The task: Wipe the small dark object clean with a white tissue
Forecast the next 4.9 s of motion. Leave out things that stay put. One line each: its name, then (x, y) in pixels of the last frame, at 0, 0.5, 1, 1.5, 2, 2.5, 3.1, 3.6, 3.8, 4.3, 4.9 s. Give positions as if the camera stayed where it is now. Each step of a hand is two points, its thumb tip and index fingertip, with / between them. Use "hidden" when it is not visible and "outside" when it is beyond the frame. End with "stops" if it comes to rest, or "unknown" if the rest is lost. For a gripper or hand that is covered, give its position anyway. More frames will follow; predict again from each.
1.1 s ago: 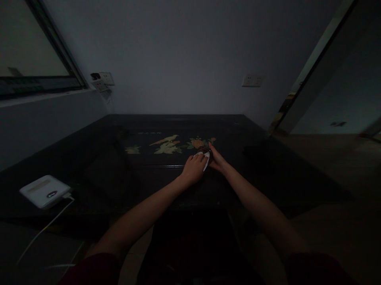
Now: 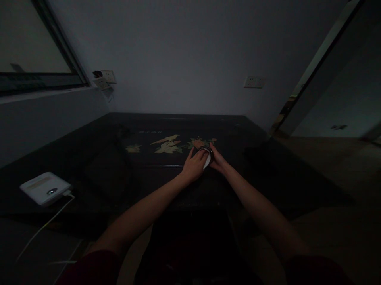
left hand: (204, 163)/(209, 154) (206, 169)/(210, 162) (207, 166)/(211, 156) (205, 167)/(207, 159) (207, 166)/(211, 161) (204, 166)/(208, 154) (207, 166)/(209, 163) (210, 166)/(210, 155) (208, 166)/(208, 154) (209, 166)/(207, 163) (205, 164)/(210, 156)

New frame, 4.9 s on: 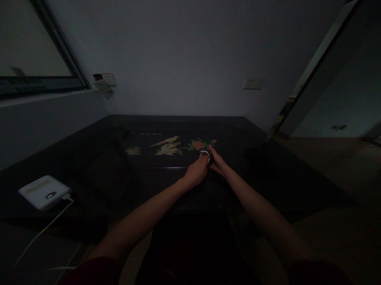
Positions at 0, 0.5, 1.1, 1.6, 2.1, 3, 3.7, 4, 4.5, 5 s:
white tissue: (207, 154) (208, 157) (207, 158) (207, 158) (208, 158) (208, 158) (207, 158) (207, 159) (205, 160) (197, 151)
left hand: (206, 166)/(211, 158) (205, 167)/(212, 158) (205, 168)/(208, 165) (202, 168)/(207, 161) (203, 169)/(208, 157) (206, 168)/(210, 164) (203, 168)/(209, 156) (204, 169)/(209, 158) (204, 163)/(207, 162) (190, 153)/(196, 150)

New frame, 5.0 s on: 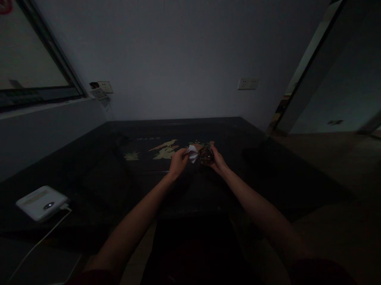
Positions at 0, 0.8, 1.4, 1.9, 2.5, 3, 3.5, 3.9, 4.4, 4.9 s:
small dark glass cup: (207, 156) (210, 153) (206, 152) (198, 157) (196, 156) (193, 156) (191, 154) (193, 155) stops
white tissue: (193, 154) (196, 162) (203, 172) (203, 172) (203, 172) (201, 171) (202, 165) (202, 157) (201, 157) (205, 150)
left hand: (187, 156)/(192, 152) (202, 174)/(208, 170) (195, 152)/(202, 156) (195, 152)/(202, 156) (191, 150)/(198, 153) (187, 150)/(194, 152) (184, 149)/(192, 150) (186, 149)/(193, 151) stops
right hand: (211, 145)/(205, 149) (216, 143)/(210, 145) (211, 144)/(204, 141) (199, 156)/(194, 150) (206, 146)/(198, 146) (199, 162)/(200, 160) (204, 151)/(205, 158) (206, 148)/(203, 152) (202, 151)/(200, 151) (201, 153)/(201, 149)

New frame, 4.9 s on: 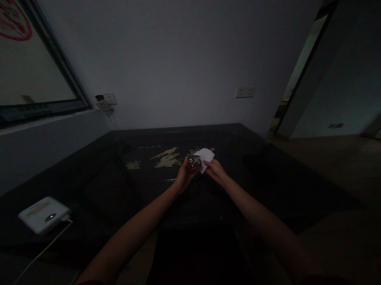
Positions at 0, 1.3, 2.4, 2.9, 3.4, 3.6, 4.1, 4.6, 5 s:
white tissue: (205, 158) (205, 163) (202, 162) (203, 155) (193, 158) (196, 159) (195, 159) (192, 161) (199, 162)
left hand: (187, 158)/(195, 159) (183, 157)/(193, 158) (196, 163)/(196, 162) (195, 162)/(195, 161) (187, 158)/(192, 157) stops
right hand: (202, 161)/(202, 157) (204, 157)/(202, 158) (198, 161)/(198, 161) (206, 157)/(203, 155) (194, 170)/(190, 157) (198, 168)/(193, 153) (198, 168)/(192, 155) (194, 169)/(189, 155) (200, 161)/(195, 152)

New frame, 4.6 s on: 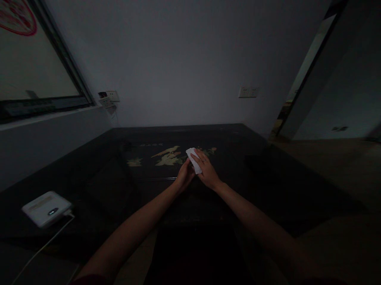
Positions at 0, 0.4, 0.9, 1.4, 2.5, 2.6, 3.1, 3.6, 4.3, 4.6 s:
white tissue: (194, 160) (201, 161) (194, 159) (202, 162) (203, 163) (202, 162) (195, 158) (203, 163) (198, 157) (202, 162)
right hand: (195, 168)/(191, 154) (201, 160)/(196, 151) (196, 167)/(190, 155) (203, 157)/(198, 151) (203, 157)/(199, 151) (202, 159)/(198, 151) (197, 166)/(191, 154) (204, 158)/(199, 150) (199, 162)/(196, 152) (202, 159)/(200, 151)

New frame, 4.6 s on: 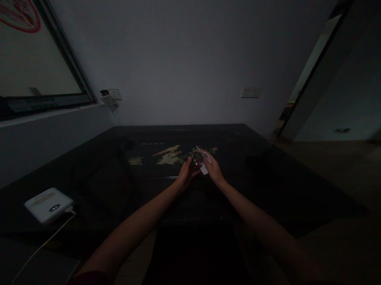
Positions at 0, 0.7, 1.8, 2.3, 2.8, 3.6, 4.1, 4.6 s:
white tissue: (204, 162) (195, 159) (194, 159) (203, 160) (195, 158) (204, 159) (194, 159) (203, 158)
right hand: (204, 159)/(201, 151) (200, 166)/(192, 154) (200, 165)/(191, 156) (204, 168)/(200, 151) (201, 166)/(193, 153) (206, 163)/(203, 150) (201, 166)/(193, 154) (203, 164)/(199, 151)

